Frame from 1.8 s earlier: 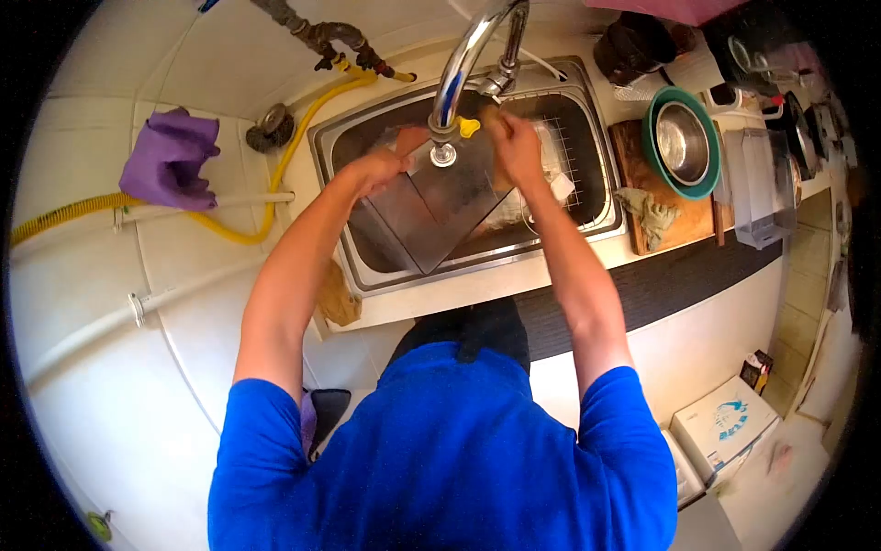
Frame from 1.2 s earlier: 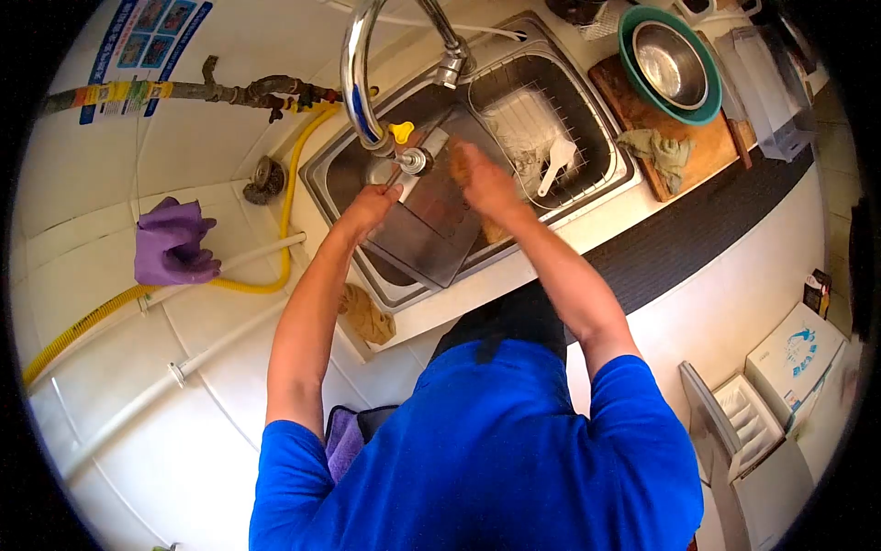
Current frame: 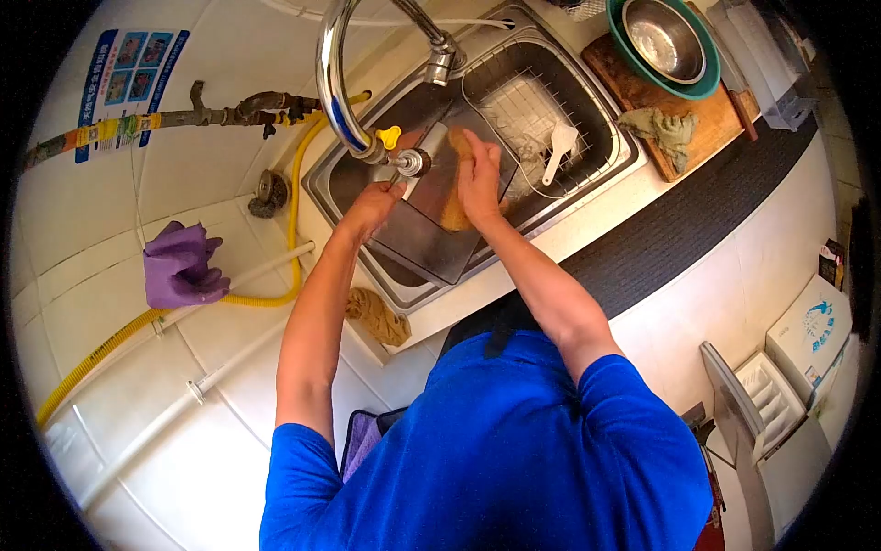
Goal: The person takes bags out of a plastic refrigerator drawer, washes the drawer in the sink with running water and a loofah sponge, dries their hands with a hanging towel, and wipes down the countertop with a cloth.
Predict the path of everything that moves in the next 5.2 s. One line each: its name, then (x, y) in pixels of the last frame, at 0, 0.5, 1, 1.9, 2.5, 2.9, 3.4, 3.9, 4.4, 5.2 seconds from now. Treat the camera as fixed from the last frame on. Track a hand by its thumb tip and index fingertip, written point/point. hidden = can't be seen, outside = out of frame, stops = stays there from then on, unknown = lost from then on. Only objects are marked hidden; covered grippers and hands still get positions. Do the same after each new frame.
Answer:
clear plastic refrigerator drawer: (438, 204) (443, 201) (425, 200) (426, 180) (414, 194) (412, 193) (429, 200) (434, 196) (443, 194) (447, 188)
long tan loofah sponge: (457, 182) (453, 229) (469, 173) (372, 231) (468, 202) (478, 198) (601, 158) (615, 164) (634, 153) (782, 172)
metal wire rack: (537, 117) (537, 117) (537, 117) (537, 117) (537, 117) (537, 117) (537, 115) (540, 117) (544, 115) (696, 79)
left hand: (407, 183)/(401, 200) (393, 186)/(398, 210) (397, 180)/(389, 197) (385, 153)/(375, 163) (382, 149)/(370, 164) (382, 152)/(363, 167) (392, 172)/(380, 185) (393, 175)/(381, 181) stops
right hand: (465, 158)/(463, 132) (433, 199)/(419, 179) (468, 166)/(471, 133) (386, 250)/(360, 230) (458, 225)/(437, 202) (482, 191)/(466, 160) (589, 137)/(604, 109) (609, 136)/(607, 121) (622, 127)/(609, 109) (778, 141)/(774, 117)

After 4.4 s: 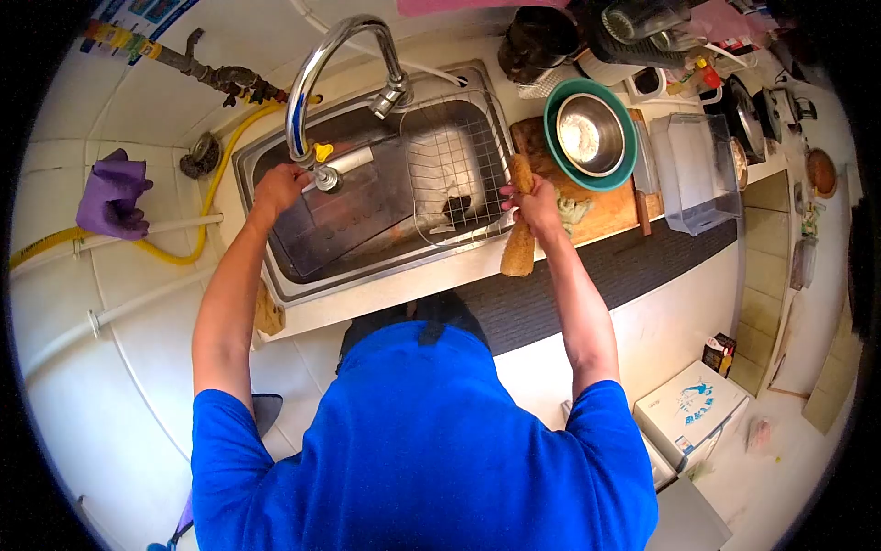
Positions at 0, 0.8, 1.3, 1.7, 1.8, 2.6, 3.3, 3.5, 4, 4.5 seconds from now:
clear plastic refrigerator drawer: (347, 209) (353, 205) (357, 202) (355, 203) (352, 207) (352, 195) (363, 191) (375, 191) (389, 182) (389, 184)
long tan loofah sponge: (520, 220) (653, 263) (700, 228) (707, 170) (703, 181) (463, 188) (548, 213) (555, 207) (466, 199) (447, 192)
metal wire rack: (457, 168) (602, 175) (680, 160) (670, 152) stops
white plastic rice paddle: hidden hidden hidden hidden hidden hidden (523, 166) (537, 155) (539, 168) (539, 168)
left hand: (310, 177)/(301, 176) (308, 180)/(299, 176) (305, 182)/(295, 178) (306, 184)/(299, 182) (304, 185)/(297, 184) (304, 188)/(301, 172) (318, 177)/(320, 162) (313, 170)/(316, 162) (336, 167)/(333, 152) (318, 171)/(315, 171)
right hand: (517, 197)/(512, 179) (656, 238)/(661, 219) (709, 209)/(708, 195) (708, 181)/(709, 162) (707, 188)/(710, 167) (433, 181)/(431, 170) (538, 197)/(539, 189) (546, 187)/(547, 178) (454, 172)/(480, 149) (364, 202)/(364, 183)

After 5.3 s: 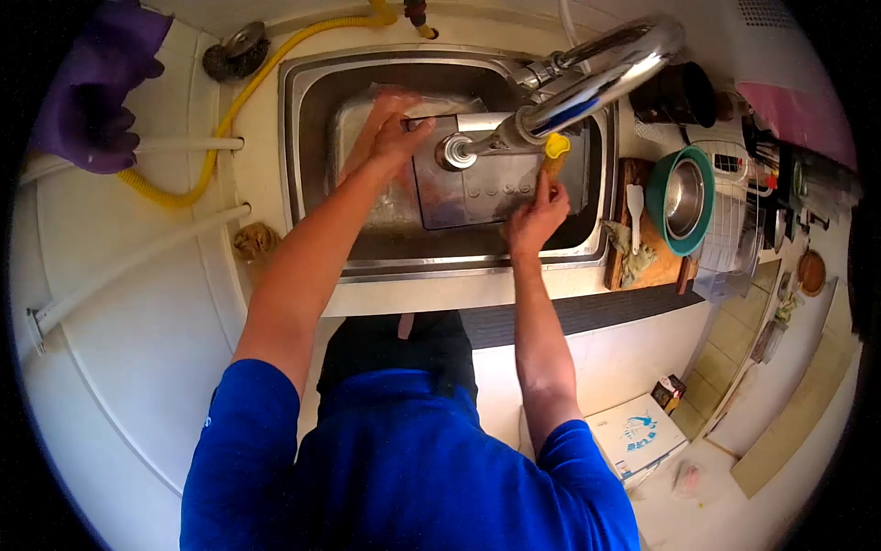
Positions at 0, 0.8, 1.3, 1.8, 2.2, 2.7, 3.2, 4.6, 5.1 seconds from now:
clear plastic refrigerator drawer: (489, 172) (456, 176) (434, 190) (435, 171) (425, 178) (435, 185) (450, 168) (453, 166) (469, 169)
long tan loofah sponge: (542, 190) (535, 210) (531, 207) (510, 203) (506, 222) (564, 216) (567, 187) (437, 170) (568, 195)
left hand: (432, 120)/(411, 116) (448, 130)/(449, 117) (479, 129)/(467, 126) (469, 119)/(465, 108) (352, 155)/(325, 133) (351, 150)/(342, 150) (379, 146)/(379, 132) (388, 172)/(389, 168) (375, 176)/(385, 175)
right hand: (530, 192)/(540, 172) (541, 199)/(546, 167) (520, 197)/(520, 164) (513, 198)/(503, 175) (488, 207)/(501, 174) (541, 179)/(540, 162) (559, 153)/(561, 143) (427, 179)/(403, 151) (562, 165)/(562, 148)

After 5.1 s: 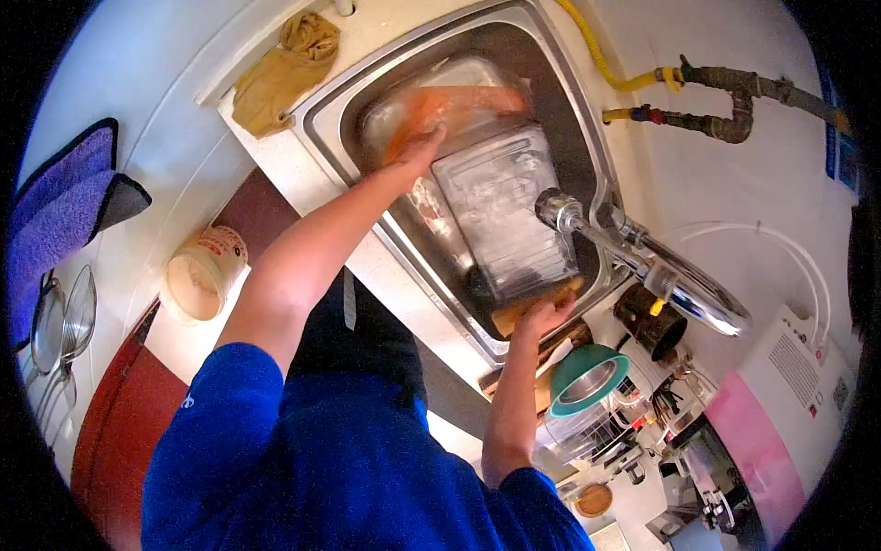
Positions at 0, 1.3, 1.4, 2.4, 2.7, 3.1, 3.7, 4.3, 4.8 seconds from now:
clear plastic refrigerator drawer: (502, 214) (494, 215) (490, 205) (481, 219) (502, 216) (518, 230) (476, 197) (454, 145) (450, 139)
long tan loofah sponge: (534, 306) (509, 225) (534, 278) (545, 165) (492, 162) (485, 162) (551, 254) (496, 259) (459, 263)
left hand: (445, 131)/(441, 137) (477, 150)/(472, 148) (472, 142)/(465, 144) (437, 174)/(452, 175) (438, 181)/(450, 185) (435, 179)/(450, 179) (416, 142)/(431, 147) (444, 125)/(464, 140) (486, 200)/(492, 203)
right hand: (557, 285)/(565, 275) (500, 231)/(508, 188) (517, 272)/(524, 238) (484, 136)/(486, 131) (431, 162)/(435, 164) (425, 177)/(435, 176) (529, 242)/(539, 215) (536, 221)/(540, 209) (494, 226)/(496, 215)

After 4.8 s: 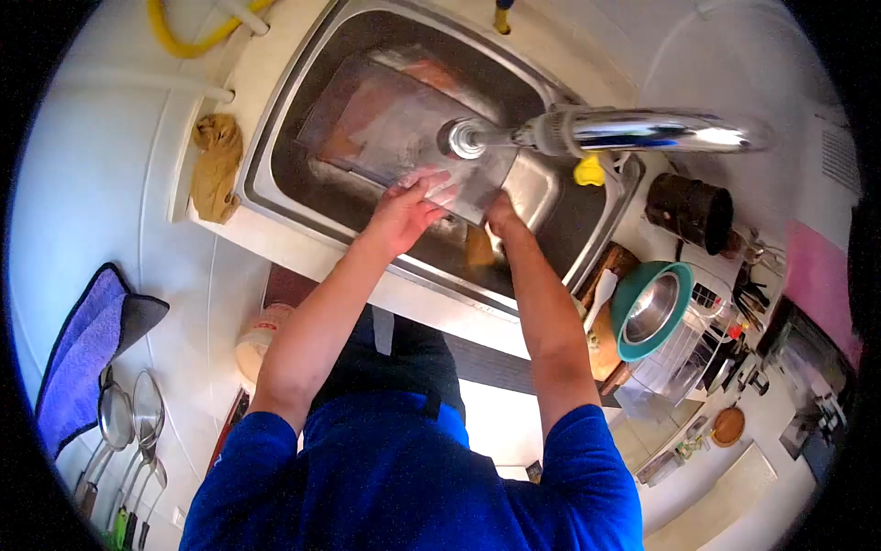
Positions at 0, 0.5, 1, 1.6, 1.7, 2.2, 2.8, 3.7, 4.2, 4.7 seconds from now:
clear plastic refrigerator drawer: (406, 135) (411, 152) (428, 174) (479, 194) (481, 192) (451, 186) stops
long tan loofah sponge: (479, 242) (494, 203) (494, 203) (494, 203) hidden hidden hidden hidden hidden hidden
purple and gray hand towel: (90, 351) (90, 351) (90, 351) (90, 351) (90, 351) (90, 351) (90, 351) (91, 350) (82, 393) (82, 362)
left hand: (416, 171)/(432, 170) (360, 180)/(422, 186) (363, 174)/(409, 193) (452, 196)/(492, 219) (466, 209)/(499, 232) (373, 303)/(379, 236) (210, 335)/(199, 317) (116, 372)/(112, 351) (112, 418)/(139, 444) (120, 412)/(121, 399)
right hand: (478, 191)/(477, 180) (554, 143)/(561, 120) (513, 248)/(513, 237) (563, 245)/(537, 236) (568, 248)/(542, 239) (466, 381)/(454, 329) (195, 295)/(187, 262) (122, 411)/(103, 369) (103, 439)/(91, 403) (86, 399)/(84, 391)

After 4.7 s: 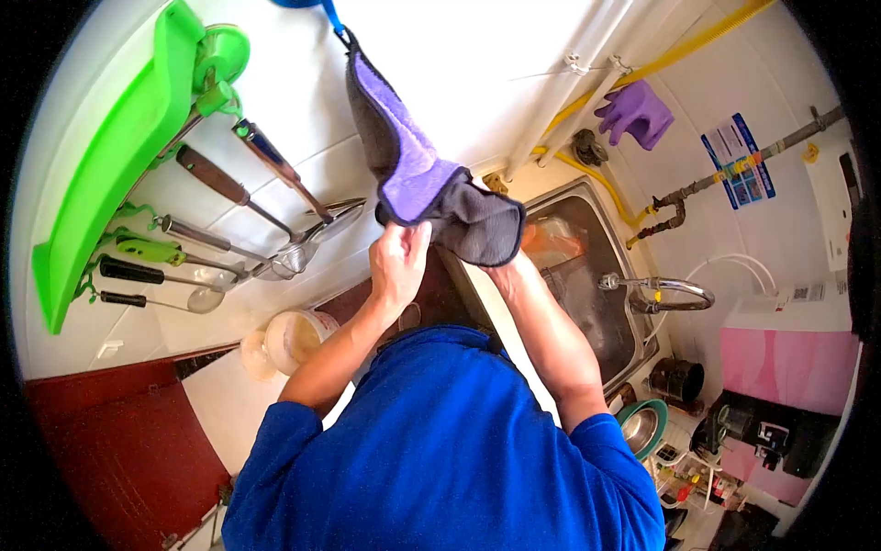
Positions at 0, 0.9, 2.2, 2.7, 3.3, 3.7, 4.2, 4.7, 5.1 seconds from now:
purple and gray hand towel: (420, 179) (433, 183) (405, 184) (409, 190) (410, 186) (411, 200) (402, 168) (407, 171) (379, 168)
left hand: (431, 230)/(421, 226) (383, 399)/(379, 303) (446, 255)/(450, 239) (468, 234)/(480, 204) (444, 213)/(478, 203) (473, 235)/(494, 223) (442, 206)/(475, 200) (454, 220)/(450, 199) (429, 220)/(425, 196)
right hand: (446, 196)/(435, 190) (478, 185)/(444, 176) (450, 203)/(437, 210) (493, 201)/(454, 178) (464, 179)/(462, 161) (452, 126)/(446, 120) (452, 165)/(453, 151) (453, 236)/(468, 201) (443, 235)/(453, 210)

